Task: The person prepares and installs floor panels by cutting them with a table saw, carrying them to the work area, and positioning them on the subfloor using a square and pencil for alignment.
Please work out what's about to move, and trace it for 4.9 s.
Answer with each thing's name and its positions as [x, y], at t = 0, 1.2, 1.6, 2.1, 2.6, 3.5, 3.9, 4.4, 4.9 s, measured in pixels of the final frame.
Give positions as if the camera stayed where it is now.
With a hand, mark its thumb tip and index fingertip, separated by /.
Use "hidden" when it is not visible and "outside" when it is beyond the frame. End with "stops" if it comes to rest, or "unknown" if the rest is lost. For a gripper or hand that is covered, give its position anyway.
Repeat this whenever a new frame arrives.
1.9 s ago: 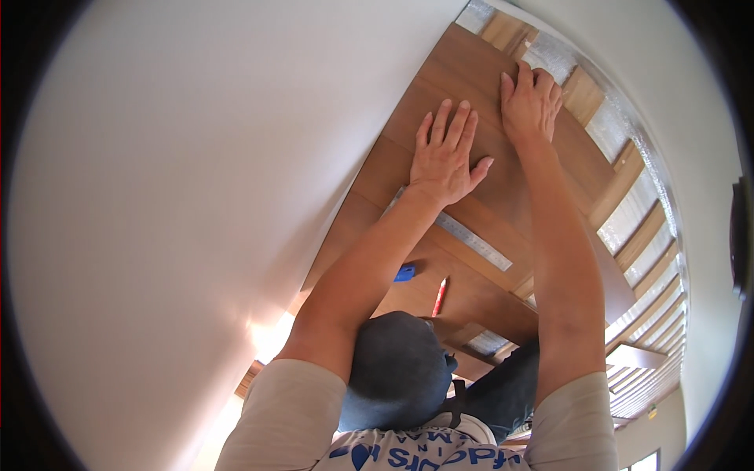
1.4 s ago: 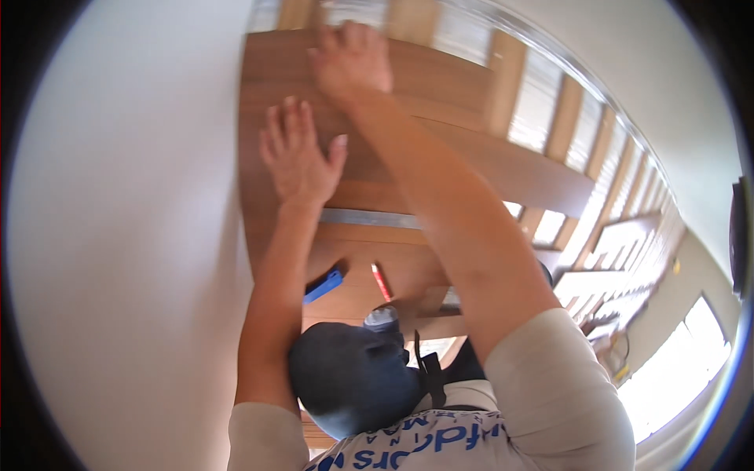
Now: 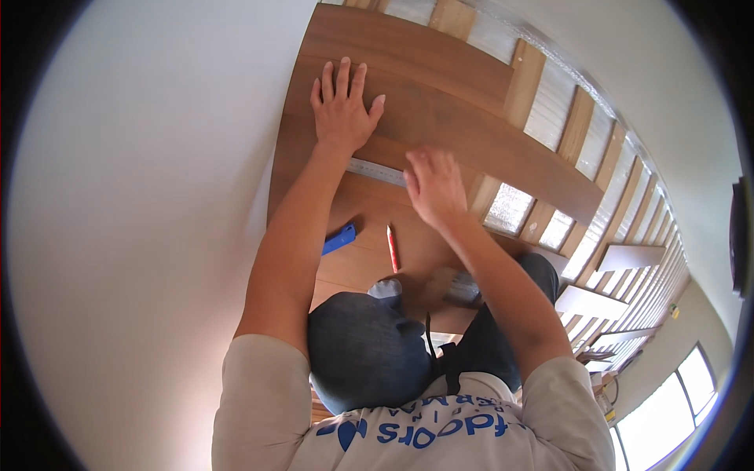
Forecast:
red pencil: [392, 247] [590, 312] [578, 286] stops
metal try square: [377, 172] [586, 252] [598, 271] [557, 265] [558, 265] [558, 263] [557, 258] [556, 256] hidden
left hand: [381, 96]/[363, 64] [470, 211]/[458, 190] [549, 296]/[563, 286] [521, 292]/[535, 287] [525, 291]/[536, 287] [526, 290]/[540, 284] [525, 289]/[548, 278] [525, 289]/[547, 277] unknown
right hand: [412, 168]/[412, 147] [586, 306]/[586, 303] [576, 286]/[577, 284] stops

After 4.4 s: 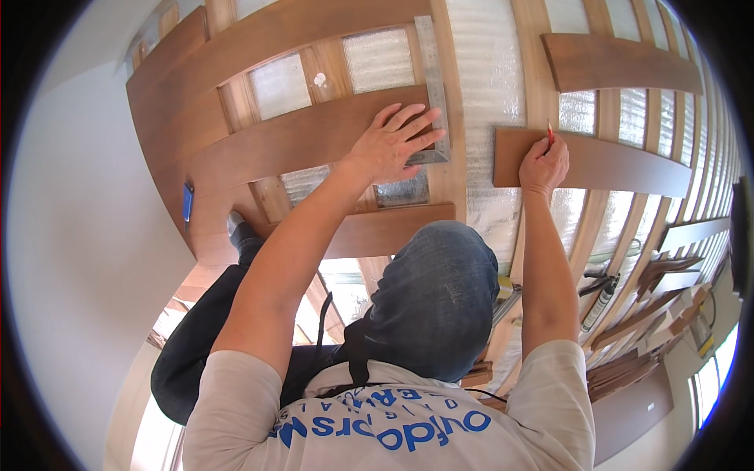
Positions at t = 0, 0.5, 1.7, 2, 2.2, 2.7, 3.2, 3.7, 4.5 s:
red pencil: [549, 134] [549, 133] [547, 131] [553, 134] [564, 131] [556, 140] [421, 48] [140, 64] [138, 110]
metal try square: [435, 94] hidden [434, 87] [442, 77] [442, 77] [442, 77] [442, 77] hidden hidden

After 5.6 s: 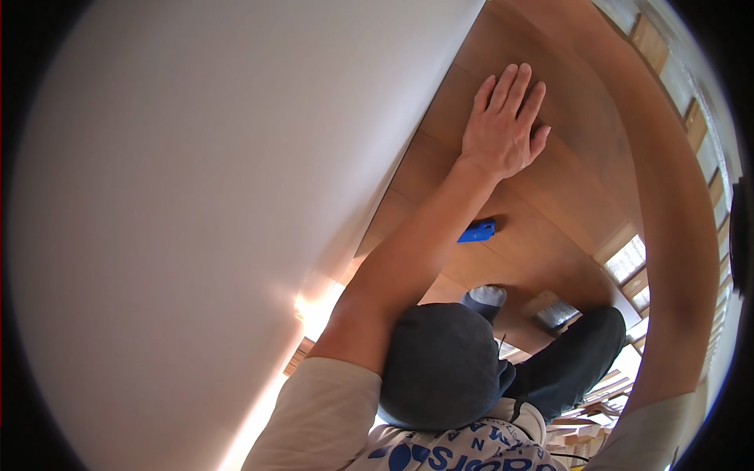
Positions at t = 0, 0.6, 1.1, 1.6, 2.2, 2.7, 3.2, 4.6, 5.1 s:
right hand: outside outside outside outside outside outside outside [467, 51]/[471, 47] [477, 42]/[476, 37]

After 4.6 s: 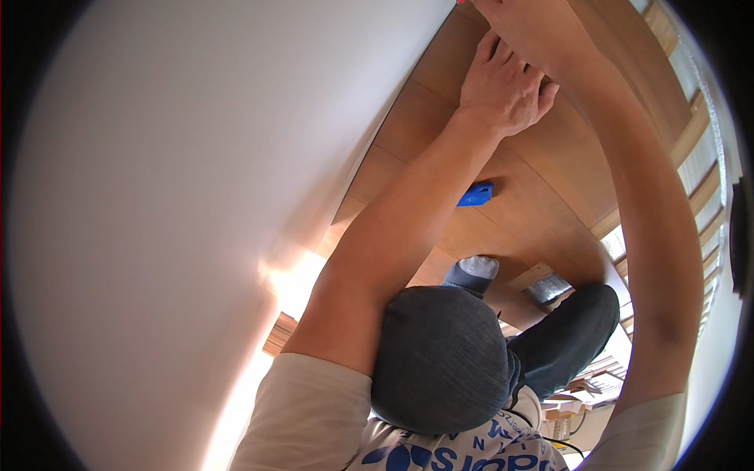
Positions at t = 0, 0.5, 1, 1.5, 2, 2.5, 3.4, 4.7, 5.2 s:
red pencil: [462, 2] hidden hidden hidden hidden hidden [615, 141] [588, 72] [588, 72]
right hand: outside outside outside outside outside outside [589, 150]/[602, 126] [429, 67]/[448, 22] [435, 62]/[457, 14]

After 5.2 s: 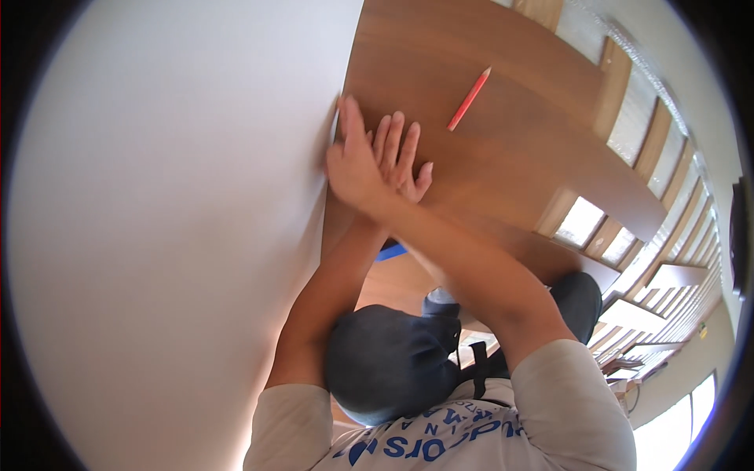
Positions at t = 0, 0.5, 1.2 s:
left hand: [428, 165]/[418, 125] [417, 160]/[409, 123] [504, 198]/[507, 121]
right hand: [344, 150]/[350, 101] [378, 227]/[366, 202] [557, 351]/[574, 338]

